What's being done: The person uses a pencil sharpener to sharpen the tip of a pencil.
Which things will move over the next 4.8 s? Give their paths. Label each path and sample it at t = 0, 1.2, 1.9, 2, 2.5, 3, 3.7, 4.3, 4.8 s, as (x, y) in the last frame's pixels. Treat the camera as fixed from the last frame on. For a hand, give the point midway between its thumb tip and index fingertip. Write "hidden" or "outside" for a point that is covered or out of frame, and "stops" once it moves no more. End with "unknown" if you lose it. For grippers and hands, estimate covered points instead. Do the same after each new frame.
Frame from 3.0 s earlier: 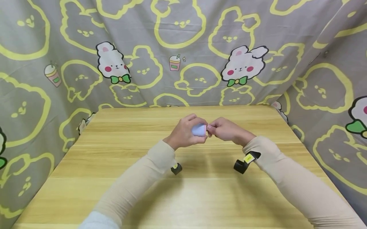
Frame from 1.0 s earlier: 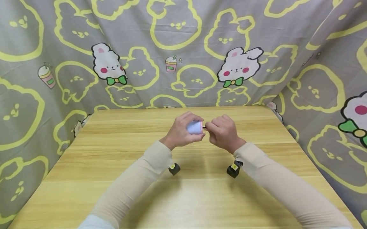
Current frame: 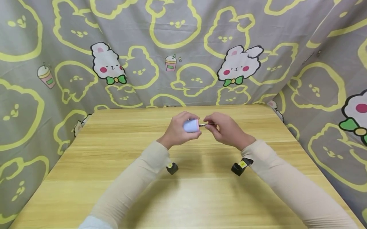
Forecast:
right hand: (205, 125) (205, 127) (207, 131) (206, 130) (208, 122) (209, 132) (209, 128) (207, 128) (202, 124)

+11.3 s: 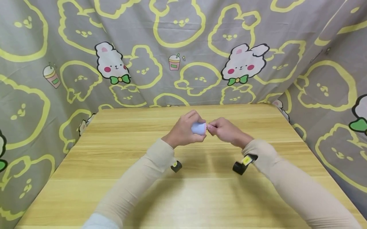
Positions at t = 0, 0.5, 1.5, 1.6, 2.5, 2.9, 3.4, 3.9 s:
lavender pencil sharpener: (199, 128) (195, 123) (195, 122) (197, 123) (195, 120) (198, 121) (198, 130) (195, 124)
black pencil: (212, 127) (211, 123) (211, 121) (213, 122) (211, 118) (212, 122) stops
left hand: (204, 130) (202, 125) (202, 124) (204, 124) (202, 121) (206, 124) (202, 131) (202, 127)
right hand: (211, 131) (209, 123) (210, 120) (213, 120) (210, 117) (211, 120) (208, 129) (210, 123)

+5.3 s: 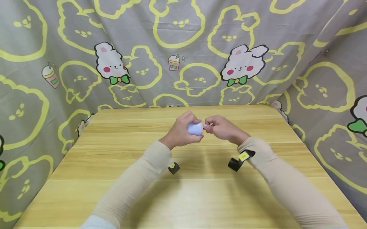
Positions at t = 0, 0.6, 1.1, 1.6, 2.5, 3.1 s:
right hand: (207, 130) (211, 123) (206, 128) (208, 121) (208, 122) (208, 129)

